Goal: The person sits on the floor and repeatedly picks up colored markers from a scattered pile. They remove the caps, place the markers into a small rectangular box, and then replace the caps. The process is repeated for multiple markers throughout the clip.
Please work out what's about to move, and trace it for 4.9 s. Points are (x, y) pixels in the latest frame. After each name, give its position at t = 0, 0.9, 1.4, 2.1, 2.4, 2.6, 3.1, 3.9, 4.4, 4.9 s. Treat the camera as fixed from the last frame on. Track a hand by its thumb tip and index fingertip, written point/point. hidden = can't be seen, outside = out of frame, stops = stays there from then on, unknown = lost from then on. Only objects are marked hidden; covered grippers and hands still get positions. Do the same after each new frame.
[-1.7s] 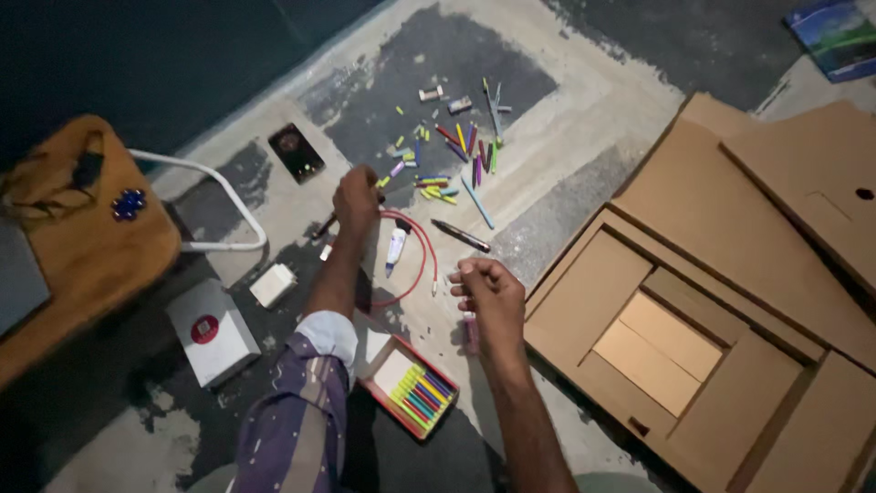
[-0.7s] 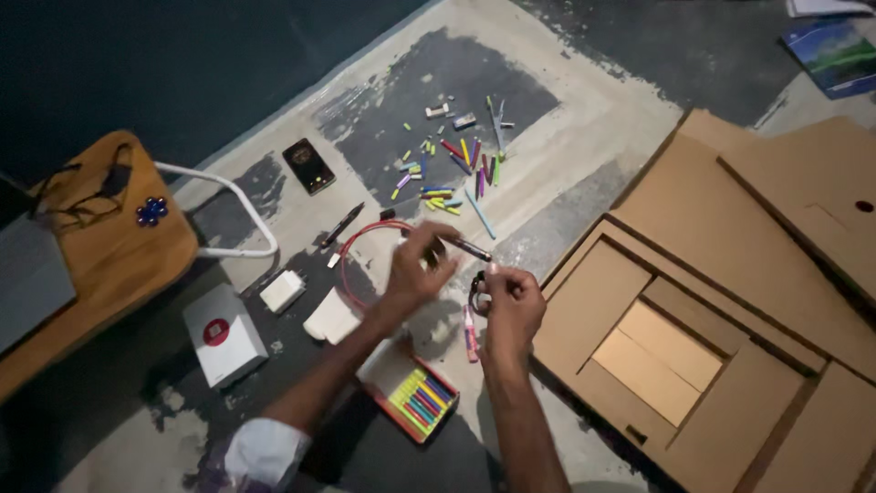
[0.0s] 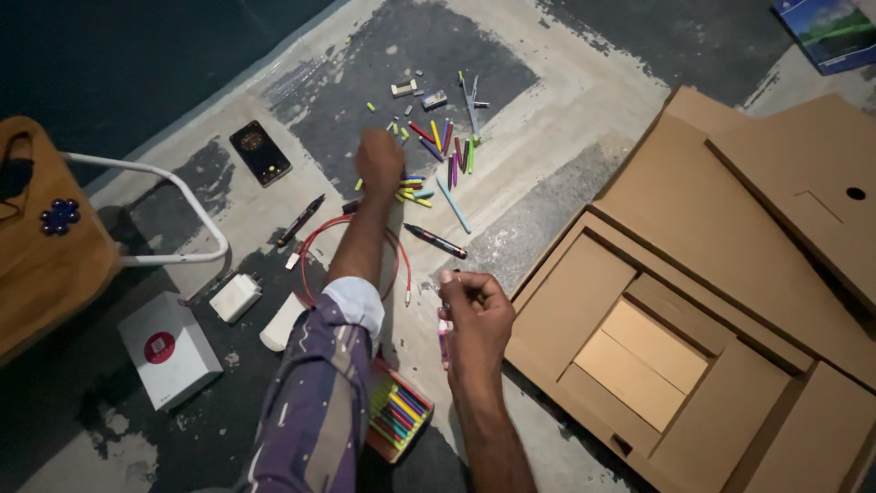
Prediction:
blue marker: hidden (261, 405) (256, 373) (281, 369) (289, 367) (294, 367) (315, 369) (315, 360) (318, 360) (330, 386)
lime green marker cap: hidden (436, 284) (361, 329) (354, 337) (354, 339) (355, 339) (362, 341) (327, 329) (325, 333) (327, 351)
left hand: (397, 145)/(389, 143) (277, 386)/(272, 362) (271, 366)/(269, 347) (286, 368)/(284, 351) (291, 369)/(290, 352) (293, 371)/(295, 355) (308, 380)/(312, 363) (312, 378)/(328, 364) (311, 383)/(328, 366) (315, 356)/(312, 336)
right hand: (447, 275)/(448, 283) (435, 296)/(434, 284) (340, 354)/(339, 336) (335, 363)/(332, 343) (333, 366)/(330, 346) (334, 365)/(333, 346) (340, 362)/(340, 345) (310, 411)/(303, 326) (309, 406)/(297, 338) (318, 431)/(297, 354)

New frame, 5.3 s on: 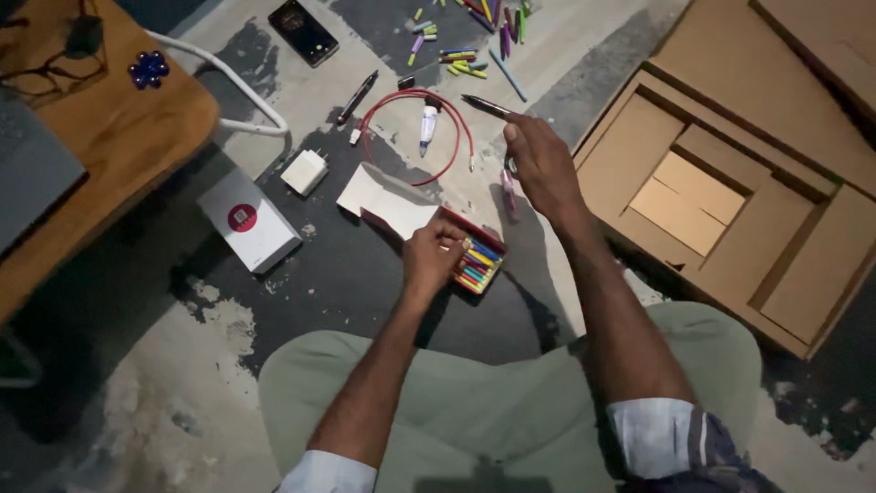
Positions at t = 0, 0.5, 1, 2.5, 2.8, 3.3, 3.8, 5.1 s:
yellow marker: (469, 71) (469, 71) (469, 71) (469, 71) (469, 71) (469, 71) (469, 71) (449, 166)
lime green marker cap: (444, 219) (469, 242) (469, 244) (469, 244) (469, 244) hidden hidden hidden
lime green marker cap: (452, 70) (452, 70) (452, 70) hidden hidden (494, 142) (523, 143) (476, 155)
left hand: (463, 242)/(460, 238) (462, 243)/(459, 237) (462, 246)/(458, 237) (468, 64)/(470, 51) (470, 76)/(470, 61) (528, 128)/(519, 96) (486, 72)/(479, 55) (449, 191)/(447, 181)
right hand: (513, 130)/(510, 121) (509, 132)/(509, 136) (505, 132)/(506, 146) (538, 120)/(531, 124) (537, 119)/(531, 124) (529, 125)/(527, 125) (551, 117)/(545, 127) (491, 134)/(486, 138)

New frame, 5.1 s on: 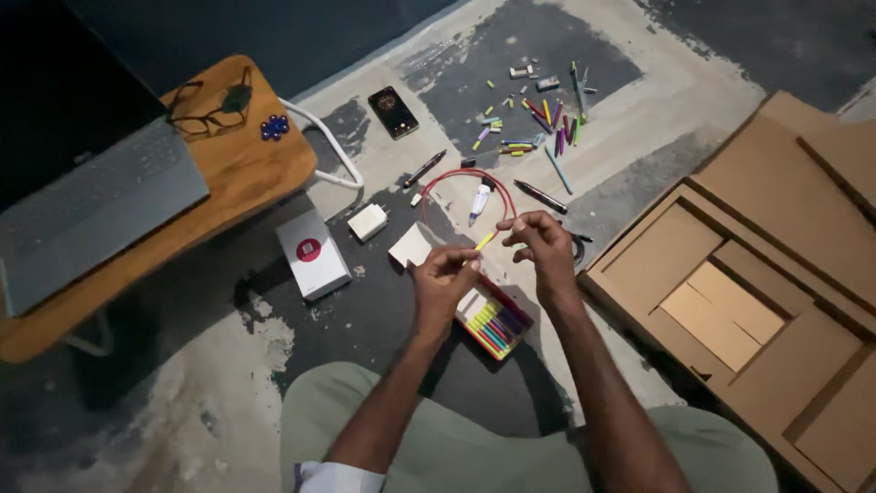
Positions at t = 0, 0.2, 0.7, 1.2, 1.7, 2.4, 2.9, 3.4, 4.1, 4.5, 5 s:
yellow marker: (482, 244) (478, 245) (468, 255) (469, 256) (476, 253) (468, 263) (466, 264) (464, 268) stops
lime green marker cap: (507, 236) (496, 238) (481, 255) (478, 258) (503, 241) (489, 247) (485, 250) (483, 253) (477, 257) stops
right hand: (519, 224)/(515, 226) (501, 236)/(499, 238) (488, 252)/(486, 249) (486, 254)/(482, 254) (510, 242)/(508, 230) (500, 245)/(499, 240) (498, 248)/(497, 240) (494, 250)/(491, 244) (489, 258)/(483, 250) (484, 261)/(479, 252) (484, 265)/(478, 254)

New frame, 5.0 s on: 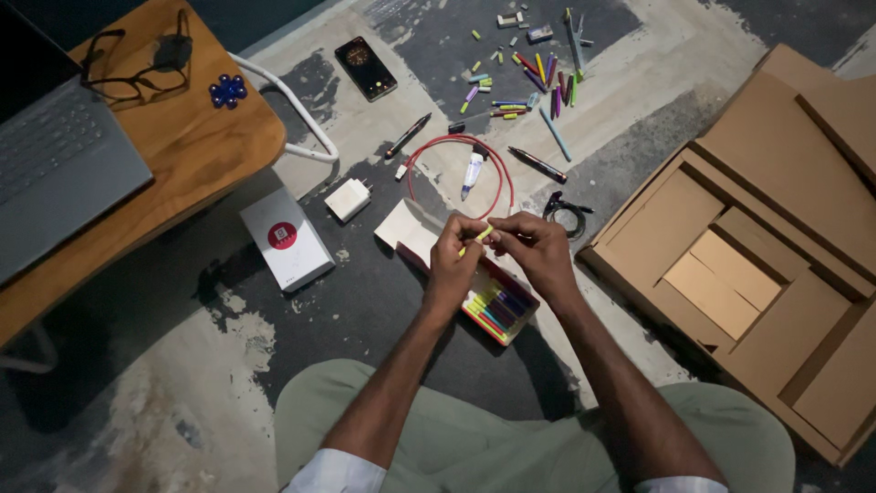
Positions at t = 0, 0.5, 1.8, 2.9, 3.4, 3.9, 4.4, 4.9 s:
yellow marker: (472, 242) (475, 240) (516, 312) hidden hidden hidden hidden (524, 296)
left hand: (479, 240)/(482, 228) (488, 232)/(487, 224) (508, 302)/(508, 295) (495, 301)/(497, 297) (510, 297)/(516, 290) (526, 282)/(517, 275) (491, 168)/(488, 161) (475, 110)/(468, 100)
right hand: (497, 235)/(489, 223) (502, 228)/(496, 219) (566, 204)/(562, 194) (562, 205)/(558, 196) (561, 203)/(558, 195) (562, 199)/(558, 194) (560, 193)/(555, 189) (563, 185)/(558, 181)

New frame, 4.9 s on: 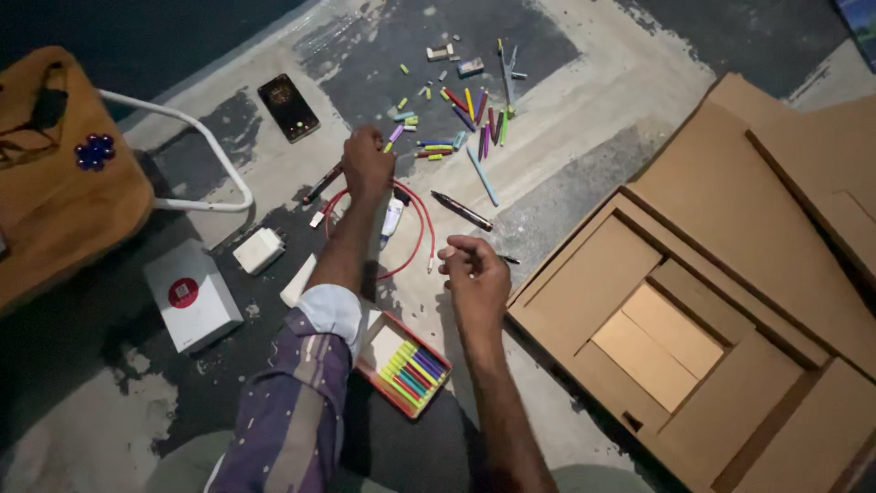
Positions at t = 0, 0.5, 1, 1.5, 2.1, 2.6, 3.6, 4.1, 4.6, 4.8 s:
red marker: (435, 152) (435, 152) (435, 152) (435, 152) (372, 255) (388, 294) (371, 298) (367, 300) (382, 297) (370, 294)
lime green marker cap: (387, 147) (461, 231) (470, 249) (467, 246) (490, 237) (459, 253) (398, 283) (391, 288) (386, 278) (360, 279)
left hand: (389, 153)/(381, 143) (451, 237)/(445, 211) (417, 192)/(414, 188) (427, 161)/(421, 150) (363, 276)/(357, 265) (383, 311)/(382, 302) (366, 309)/(365, 295) (366, 310)/(366, 294) (378, 309)/(392, 298) (370, 303)/(387, 298)
right hand: (450, 251)/(450, 243) (461, 246)/(468, 233) (478, 241)/(475, 246) (477, 237)/(474, 242) (506, 234)/(504, 232) (471, 257)/(468, 254) (406, 285)/(410, 275) (399, 289)/(401, 277) (395, 295)/(394, 258) (359, 353)/(369, 260)

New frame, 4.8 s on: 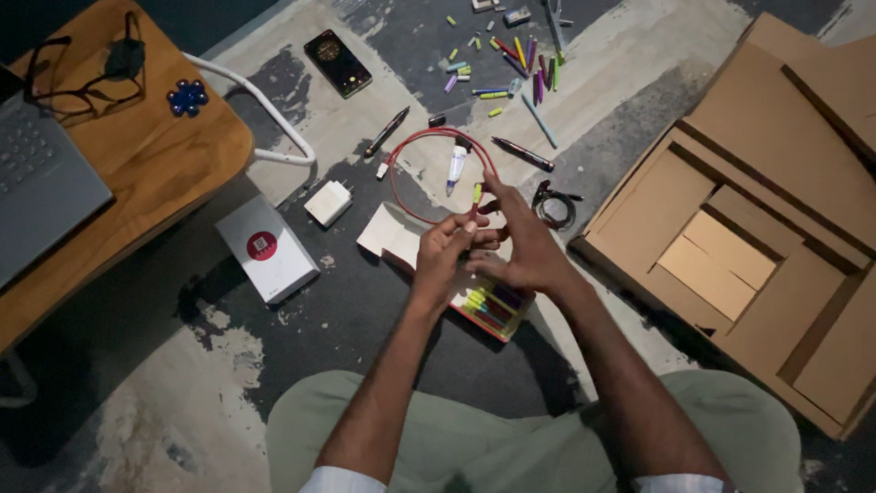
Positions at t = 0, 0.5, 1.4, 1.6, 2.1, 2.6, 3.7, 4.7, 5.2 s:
red marker: (474, 214) (477, 220) (477, 235) (474, 240) (490, 299) (497, 299) hidden hidden hidden
lime green marker cap: (478, 192) (480, 200) (469, 211) (470, 234) (471, 281) hidden hidden hidden hidden
lime green marker cap: (495, 112) (495, 112) (495, 112) (495, 112) (495, 112) (495, 112) (495, 112) (529, 127) (578, 160)
left hand: (471, 224)/(482, 222) (478, 229)/(491, 228) (462, 217)/(466, 210) (460, 220)/(456, 208) (473, 278)/(469, 271) (476, 294)/(478, 282) (506, 259)/(496, 258) (536, 124)/(534, 116) (597, 163)/(595, 151)
right hand: (471, 265)/(488, 172) (473, 255)/(480, 184) (479, 260)/(467, 198) (480, 267)/(459, 207) (529, 222)/(560, 148) (537, 218)/(567, 152) (567, 173)/(567, 162) (583, 155)/(581, 154) (586, 161)/(584, 161)

